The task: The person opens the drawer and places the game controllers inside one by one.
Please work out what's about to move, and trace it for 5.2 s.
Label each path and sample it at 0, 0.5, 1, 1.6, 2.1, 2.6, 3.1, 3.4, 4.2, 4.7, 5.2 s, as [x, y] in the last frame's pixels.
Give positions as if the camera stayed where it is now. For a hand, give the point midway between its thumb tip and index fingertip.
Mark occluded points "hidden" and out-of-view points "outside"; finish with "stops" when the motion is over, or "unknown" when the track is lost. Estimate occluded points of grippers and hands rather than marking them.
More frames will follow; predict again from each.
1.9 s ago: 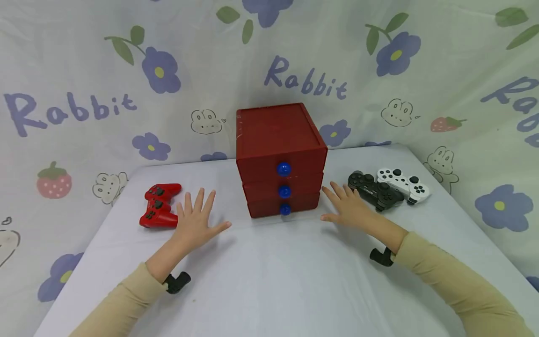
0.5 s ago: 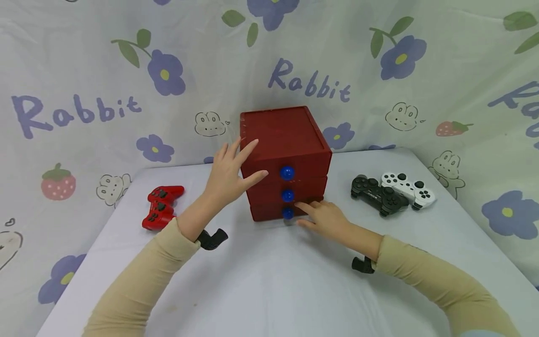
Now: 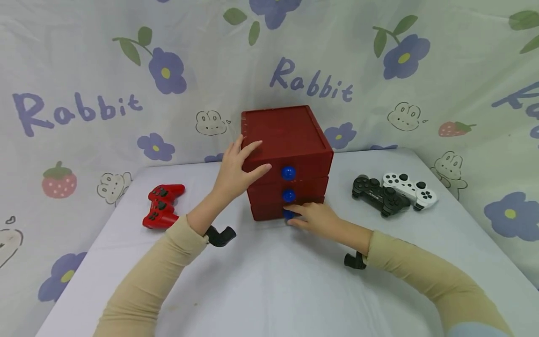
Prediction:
red bottom drawer with blue knob: [288, 212] [288, 212] [287, 212] [289, 216] [289, 222] [291, 230] [293, 240] [294, 248] [296, 266] stops
right hand: [278, 218] [274, 219] [275, 218] [275, 225] [276, 233] [278, 242] [280, 252] [280, 262] [283, 280] [293, 275] [329, 203]

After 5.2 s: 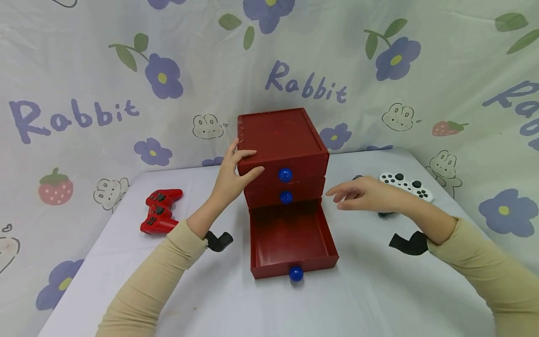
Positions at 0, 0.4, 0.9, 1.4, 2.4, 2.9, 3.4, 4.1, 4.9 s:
black game controller: [377, 197] [377, 197] [377, 197] [375, 194] [372, 194] [370, 195] [361, 203] [347, 215] [322, 220]
right hand: [325, 203] [347, 178] [360, 179] [362, 188] [358, 188] [355, 191] [345, 202] [330, 215] [304, 221]

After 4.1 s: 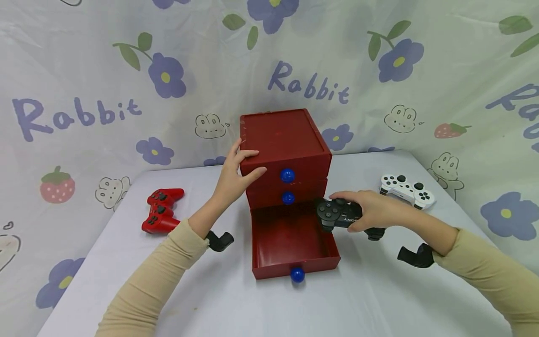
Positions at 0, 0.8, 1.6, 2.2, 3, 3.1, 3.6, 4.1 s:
black game controller: [349, 216] [323, 221] [297, 228] [289, 231] [291, 231] [291, 232] [292, 231] [291, 221]
right hand: [331, 215] [305, 221] [279, 231] [271, 234] [271, 234] [271, 233] [281, 230] [289, 255]

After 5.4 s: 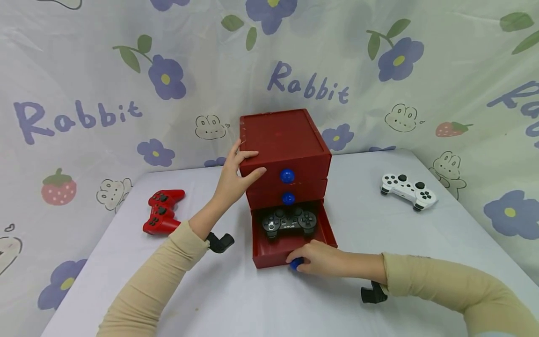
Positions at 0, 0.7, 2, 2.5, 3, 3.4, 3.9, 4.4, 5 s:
red bottom drawer with blue knob: [295, 257] [293, 240] [289, 219] [287, 215] [288, 214] [287, 214] [287, 214] [287, 214] hidden
red middle drawer with blue knob: [288, 196] [288, 196] [288, 196] [288, 196] [288, 196] [288, 196] [287, 196] [288, 200] [290, 211]
right hand: [283, 270] [280, 251] [276, 227] [275, 222] [275, 220] [276, 219] [276, 201] [277, 205] [279, 219]

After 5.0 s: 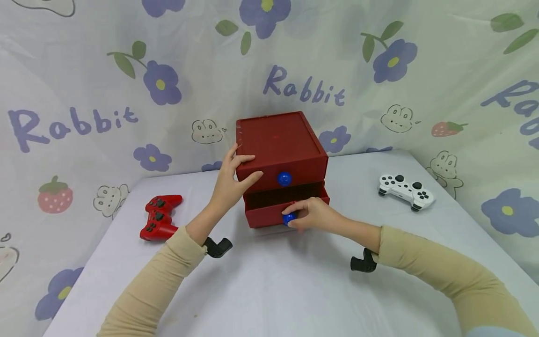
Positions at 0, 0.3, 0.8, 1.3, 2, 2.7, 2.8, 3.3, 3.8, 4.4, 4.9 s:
red middle drawer with blue knob: [288, 214] [289, 218] [290, 223] [292, 232] [294, 246] [295, 252] stops
right hand: [276, 222] [277, 228] [278, 233] [281, 243] [286, 259] [288, 266] [292, 262] [335, 201] [376, 171] [389, 180] [391, 183]

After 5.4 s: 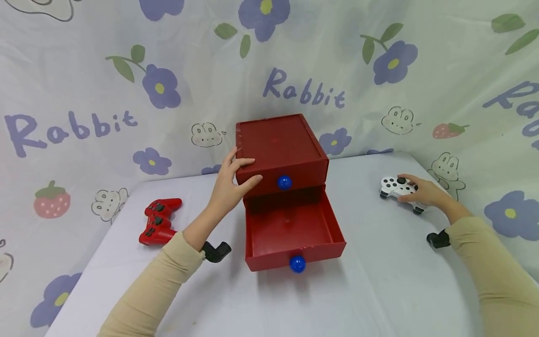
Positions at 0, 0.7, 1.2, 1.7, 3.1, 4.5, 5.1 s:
white game controller: [406, 192] [406, 191] [408, 182] [407, 174] [388, 172] [328, 210] [304, 215]
right hand: [392, 187] [393, 187] [395, 177] [395, 168] [370, 164] [314, 201] [288, 211]

